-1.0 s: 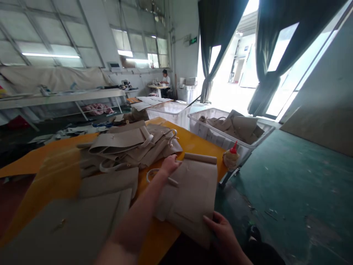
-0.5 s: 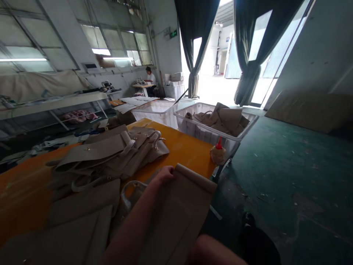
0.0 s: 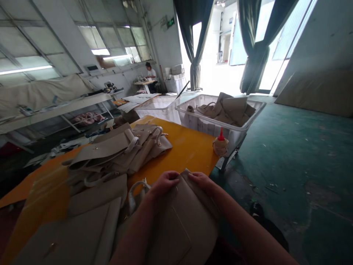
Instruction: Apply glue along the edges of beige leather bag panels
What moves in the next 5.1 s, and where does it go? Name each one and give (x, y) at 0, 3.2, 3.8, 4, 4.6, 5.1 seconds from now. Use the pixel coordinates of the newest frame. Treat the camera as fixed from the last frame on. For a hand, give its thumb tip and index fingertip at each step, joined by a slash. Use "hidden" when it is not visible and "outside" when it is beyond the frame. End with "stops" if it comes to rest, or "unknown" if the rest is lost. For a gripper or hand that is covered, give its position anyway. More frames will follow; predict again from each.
beige leather handbag with handles: (179, 225) (179, 207) (179, 207) (179, 207) (181, 205) (181, 204)
cloth-wrapped glue bottle with red nozzle: (221, 146) (239, 211) (254, 219) (261, 215) (278, 204) (278, 211)
left hand: (183, 182)/(182, 180) (250, 232)/(233, 196) (266, 239)/(262, 223) (257, 238)/(246, 219) (165, 201)/(172, 188) (165, 197)/(170, 188)
right hand: (187, 175)/(186, 180) (238, 235)/(236, 217) (258, 249)/(259, 217) unknown

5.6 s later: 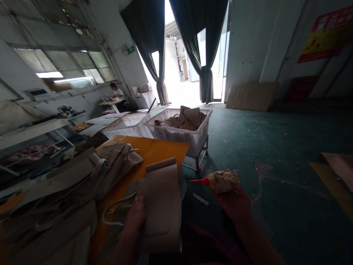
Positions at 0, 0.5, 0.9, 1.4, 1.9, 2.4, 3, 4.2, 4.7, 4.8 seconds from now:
beige leather handbag with handles: (154, 208) (153, 208) (144, 209) (139, 202) (147, 198) (158, 194) stops
cloth-wrapped glue bottle with red nozzle: (222, 182) (228, 184) (230, 183) (225, 183) (213, 172) (204, 164) (192, 149) (191, 150) (193, 156) (193, 156)
left hand: (138, 207)/(143, 197) (135, 208)/(143, 195) (122, 204)/(132, 189) (132, 184)/(142, 179) (142, 184)/(148, 178) (148, 176)/(153, 172) stops
right hand: (232, 181)/(226, 173) (235, 179)/(228, 175) (238, 182)/(233, 177) (231, 182)/(228, 176) (213, 169)/(214, 164) (205, 161)/(204, 159) (190, 148)/(192, 145) (188, 149)/(189, 147) (190, 154)/(190, 153) (190, 155)/(190, 154)

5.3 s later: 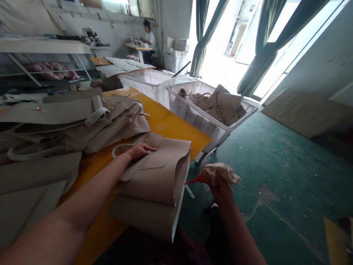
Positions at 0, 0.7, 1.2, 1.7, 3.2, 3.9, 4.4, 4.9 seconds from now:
beige leather handbag with handles: (154, 180) (153, 176) (152, 174) (154, 179) (155, 160) (153, 162) stops
cloth-wrapped glue bottle with red nozzle: (215, 179) (214, 203) (213, 228) (228, 229) (234, 192) (228, 195) (227, 203) (230, 185)
left hand: (150, 156)/(156, 152) (150, 156)/(156, 151) (154, 158)/(155, 151) (153, 161)/(152, 154) (131, 176)/(127, 174) (129, 176)/(126, 174) (127, 181)/(128, 177) (126, 180)/(127, 176)

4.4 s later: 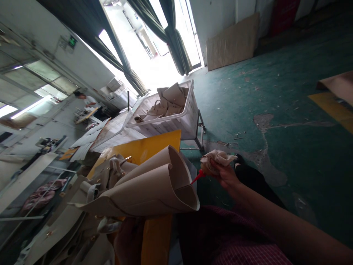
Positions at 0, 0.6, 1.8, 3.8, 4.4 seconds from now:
cloth-wrapped glue bottle with red nozzle: (213, 163) (208, 150) (218, 168) (214, 167) (214, 163)
right hand: (208, 160)/(212, 157) (204, 146)/(207, 144) (214, 163)/(215, 160) (210, 168)/(210, 160) (211, 164)/(208, 158)

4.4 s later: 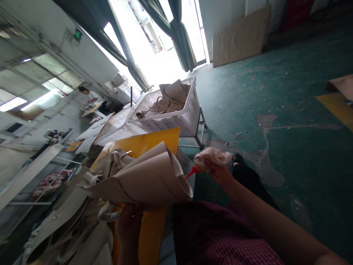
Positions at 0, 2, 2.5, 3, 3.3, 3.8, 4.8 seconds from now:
beige leather handbag with handles: (146, 180) (148, 193) (141, 215) (151, 197) (155, 193) stops
cloth-wrapped glue bottle with red nozzle: (208, 160) (209, 163) (180, 194) (184, 194) (216, 165) (198, 141) (199, 143)
left hand: (141, 204)/(140, 209) (141, 223)/(145, 217) (133, 250)/(118, 215) (140, 207)/(143, 200) (137, 199)/(138, 197) (129, 204)/(132, 204) (134, 204)/(136, 202)
right hand: (205, 161)/(204, 155) (210, 154)/(199, 151) (178, 178)/(169, 180) (190, 187)/(176, 182) (219, 160)/(209, 156) (194, 136)/(197, 135) (194, 140)/(197, 138)

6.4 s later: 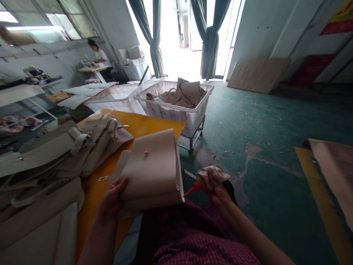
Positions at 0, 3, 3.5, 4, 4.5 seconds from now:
beige leather handbag with handles: (149, 172) (143, 157) stops
cloth-wrapped glue bottle with red nozzle: (208, 179) (203, 152) (193, 150) (191, 150) (192, 153)
left hand: (132, 178)/(130, 176) (132, 165)/(129, 162) (130, 166)/(127, 167) (129, 170)/(128, 168) (130, 170)/(129, 167)
right hand: (209, 175)/(207, 172) (203, 145)/(202, 146) (191, 143)/(193, 144) (188, 145)/(192, 145) (188, 146)/(193, 147)

